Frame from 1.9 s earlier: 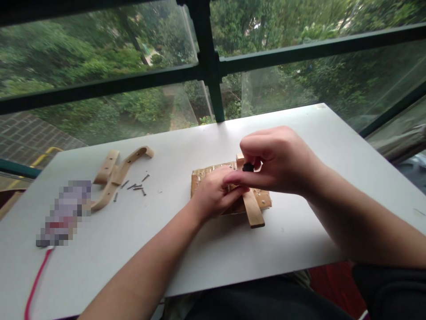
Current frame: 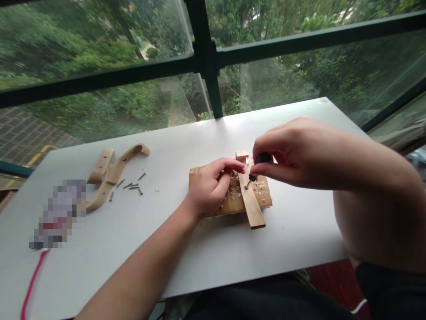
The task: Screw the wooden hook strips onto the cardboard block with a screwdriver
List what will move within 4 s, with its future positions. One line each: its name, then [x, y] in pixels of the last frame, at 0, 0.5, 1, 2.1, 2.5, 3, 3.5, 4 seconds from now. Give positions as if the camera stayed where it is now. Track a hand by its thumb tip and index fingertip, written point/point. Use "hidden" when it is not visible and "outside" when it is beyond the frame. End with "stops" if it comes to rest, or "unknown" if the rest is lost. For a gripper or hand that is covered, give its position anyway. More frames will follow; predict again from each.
black-handled screwdriver: [258, 167] [257, 165] [253, 172] [252, 172] [255, 166] [250, 171] [261, 168] [261, 165]
left hand: [233, 175]/[244, 169] [239, 182]/[245, 181] [237, 182]/[241, 184] [238, 186]/[245, 183] [239, 186]/[249, 180] [239, 187]/[246, 183] [240, 187]/[251, 179] [240, 189]/[250, 182]
right hand: [254, 172]/[266, 169] [245, 158]/[262, 163] [263, 182]/[250, 184] [257, 181]/[244, 180] [242, 169]/[260, 170] [247, 183]/[237, 180] [268, 172]/[253, 173] [251, 174]/[265, 172]

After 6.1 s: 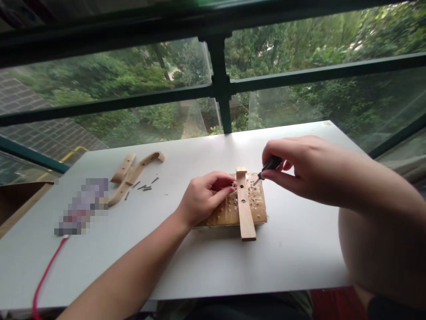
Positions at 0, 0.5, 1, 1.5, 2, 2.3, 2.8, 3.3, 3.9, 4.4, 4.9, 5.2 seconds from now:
black-handled screwdriver: [269, 166] [257, 168] [256, 164] [255, 164] [253, 166] [253, 166] [252, 166] [247, 165] [245, 165] stops
small metal screw: [235, 186] [242, 185] stops
left hand: [232, 190]/[233, 182] [240, 186]/[242, 184] [241, 187]/[241, 184] [241, 187]/[241, 184] [240, 187]/[242, 184] [241, 186]/[242, 182] [241, 186]/[243, 182] [240, 186]/[243, 185] stops
right hand: [266, 173]/[271, 171] [260, 176]/[257, 175] [256, 173]/[254, 169] [256, 173]/[254, 169] [253, 174]/[250, 170] [253, 174]/[250, 172] [252, 175]/[249, 171] [240, 169]/[241, 169] [251, 176]/[236, 166] [245, 175]/[244, 171] [247, 178]/[237, 167] [249, 171]/[238, 165]

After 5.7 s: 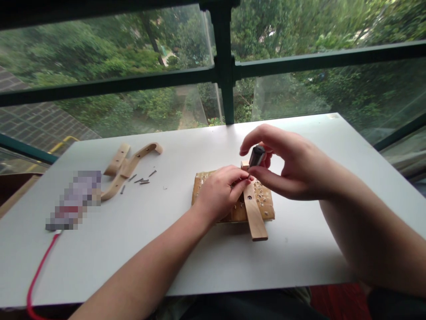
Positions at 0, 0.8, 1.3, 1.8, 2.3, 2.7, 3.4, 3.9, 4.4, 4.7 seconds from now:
black-handled screwdriver: [256, 158] [258, 160] [256, 159] [257, 159] [256, 165] [254, 164] [253, 162] [256, 169] [254, 162] [254, 169]
right hand: [256, 171]/[247, 159] [255, 174]/[248, 163] [256, 169]/[254, 162] [247, 170]/[257, 164] [261, 176]/[246, 169] [249, 175]/[254, 169] [246, 172]/[253, 164] [267, 181]/[246, 175] [249, 173]/[259, 165] [266, 177]/[244, 172]

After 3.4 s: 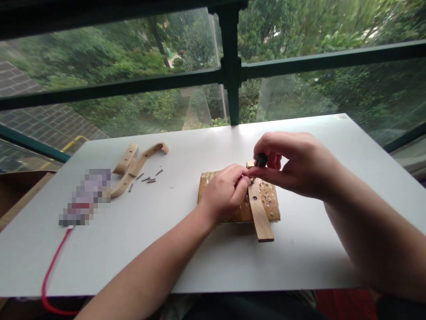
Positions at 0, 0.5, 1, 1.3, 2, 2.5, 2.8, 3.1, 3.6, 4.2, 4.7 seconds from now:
black-handled screwdriver: [260, 163] [263, 169] [261, 162] [261, 169] [266, 168] [266, 167] [262, 168] [266, 162] [262, 165] [276, 167] [266, 169]
left hand: [248, 177]/[252, 180] [252, 180]/[255, 183] [252, 181]/[253, 180] [253, 180]/[256, 182] [253, 180]/[256, 181] [254, 182]/[258, 181] [256, 182]/[258, 183] [255, 181]/[257, 180] [250, 178]/[256, 181] [246, 186]/[255, 181] [254, 180]/[256, 182]
right hand: [253, 172]/[260, 164] [274, 182]/[253, 175] [256, 173]/[265, 165] [273, 178]/[251, 172] [269, 176]/[256, 166] [264, 177]/[263, 164] [273, 174]/[257, 168] [261, 169]/[272, 163] [275, 163]/[258, 161] [262, 168]/[286, 169] [273, 177]/[254, 173]

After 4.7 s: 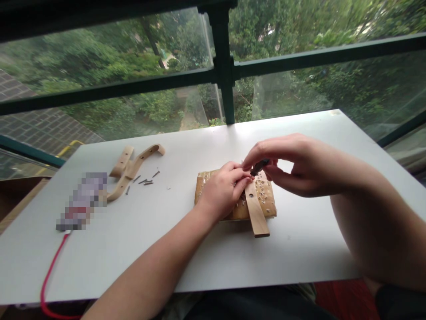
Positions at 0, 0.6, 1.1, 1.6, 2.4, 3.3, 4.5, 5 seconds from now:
black-handled screwdriver: [259, 166] [250, 168] [253, 167] [261, 161] [260, 159] [259, 166] [256, 157] [247, 167]
left hand: [249, 177]/[251, 179] [244, 185]/[245, 182] [249, 178]/[251, 181] [248, 179]/[248, 180] [237, 178]/[248, 180] [250, 180]/[253, 180] [237, 180]/[248, 179] [248, 177]/[249, 181]
right hand: [266, 174]/[247, 170] [242, 172]/[247, 171] [263, 170]/[248, 167] [245, 163]/[268, 163] [245, 167]/[257, 164] [255, 175]/[253, 172] [252, 165]/[262, 161] [258, 171]/[235, 165]

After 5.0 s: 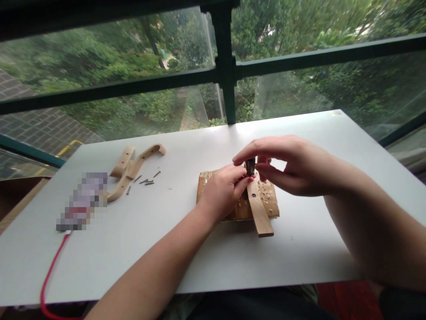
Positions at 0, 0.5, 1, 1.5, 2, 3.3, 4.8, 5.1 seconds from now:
black-handled screwdriver: [250, 166] [261, 156] [259, 167] [265, 161] [257, 164] [263, 158] [261, 159] [262, 163]
left hand: [251, 176]/[251, 181] [244, 174]/[250, 178] [251, 179]/[254, 178] [252, 179]/[255, 177] [253, 179]/[254, 180] [244, 183]/[253, 179] [241, 186]/[250, 177] [241, 186]/[249, 177]
right hand: [262, 171]/[239, 164] [255, 162]/[266, 157] [264, 177]/[244, 173] [250, 173]/[259, 168] [262, 171]/[254, 165] [254, 166]/[265, 161] [260, 168]/[253, 165] [266, 171]/[253, 172]

